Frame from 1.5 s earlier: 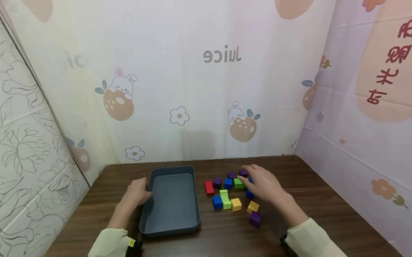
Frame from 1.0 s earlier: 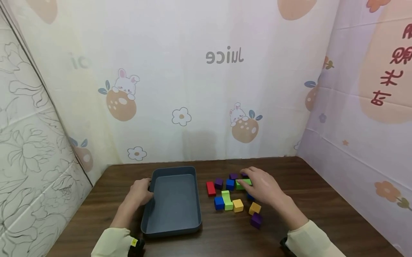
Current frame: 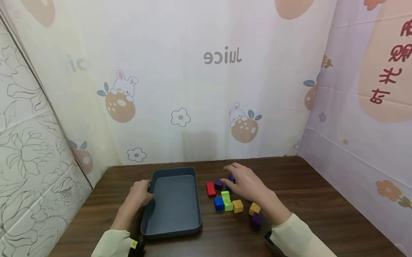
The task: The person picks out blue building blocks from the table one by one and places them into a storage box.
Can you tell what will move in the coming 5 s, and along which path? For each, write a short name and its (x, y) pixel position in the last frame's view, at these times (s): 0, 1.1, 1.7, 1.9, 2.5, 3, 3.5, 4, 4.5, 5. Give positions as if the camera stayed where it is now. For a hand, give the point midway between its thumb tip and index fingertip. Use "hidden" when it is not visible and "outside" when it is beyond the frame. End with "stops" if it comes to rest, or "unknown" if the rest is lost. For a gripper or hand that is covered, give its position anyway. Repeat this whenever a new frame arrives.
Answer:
right hand: (229, 178) (219, 192) (221, 201) (221, 204) (223, 207) (224, 207) (224, 206) (224, 207) (224, 208) (219, 210)

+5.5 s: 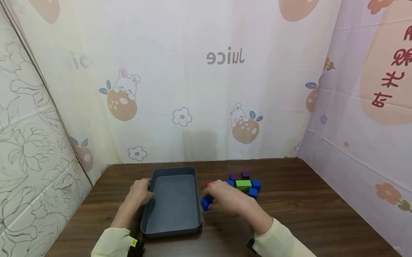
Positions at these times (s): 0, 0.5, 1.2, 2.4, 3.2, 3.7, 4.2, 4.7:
blue cube block: (207, 203) (194, 202) (182, 201) (168, 211) (166, 218) stops
right hand: (212, 206) (199, 205) (187, 206) (173, 216) (171, 222) (170, 224) (170, 222) (180, 211)

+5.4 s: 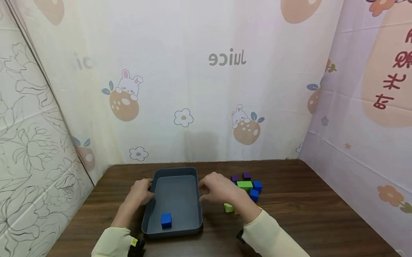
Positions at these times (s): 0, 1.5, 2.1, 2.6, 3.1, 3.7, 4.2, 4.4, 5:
right hand: (205, 198) (233, 184) (234, 187) (234, 189) (238, 188) (237, 188) stops

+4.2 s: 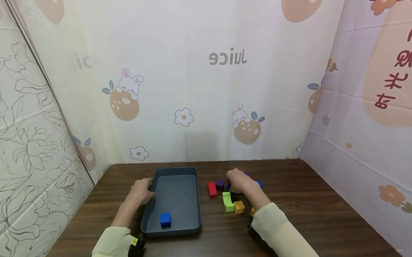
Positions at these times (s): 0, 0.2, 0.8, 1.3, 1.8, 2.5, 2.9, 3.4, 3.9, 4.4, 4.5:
blue cube block: (230, 187) (230, 187) (230, 186) (227, 182) (222, 182) (211, 189) (202, 196) (191, 203) (185, 208) (182, 213) (181, 214)
right hand: (236, 189) (236, 190) (235, 189) (233, 185) (225, 185) (213, 195) (205, 201) (195, 209) (189, 214) (185, 218) (184, 218)

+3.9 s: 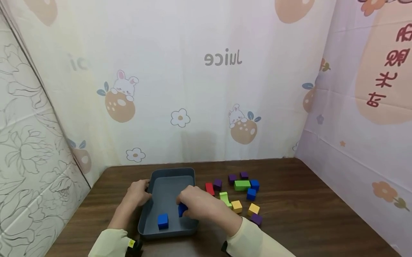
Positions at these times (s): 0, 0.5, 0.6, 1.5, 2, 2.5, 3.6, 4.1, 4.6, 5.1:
blue cube block: (183, 209) (179, 214) (178, 214) (173, 219) stops
right hand: (186, 214) (182, 219) (181, 219) (176, 224) (174, 224) (174, 225) (180, 217) (193, 211) (205, 206) (220, 201)

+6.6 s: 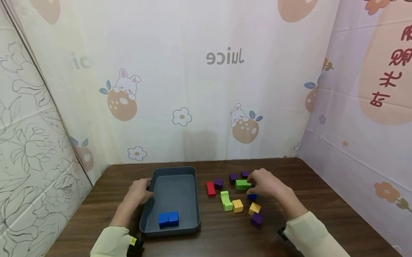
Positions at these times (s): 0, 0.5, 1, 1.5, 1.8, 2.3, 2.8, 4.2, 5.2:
blue cube block: (252, 196) (252, 196) (252, 193) (251, 193) (252, 194) (252, 194) (250, 193) (230, 189) (210, 189)
right hand: (254, 191) (257, 193) (257, 195) (257, 196) (256, 197) (256, 197) (255, 197) (233, 195) (212, 195)

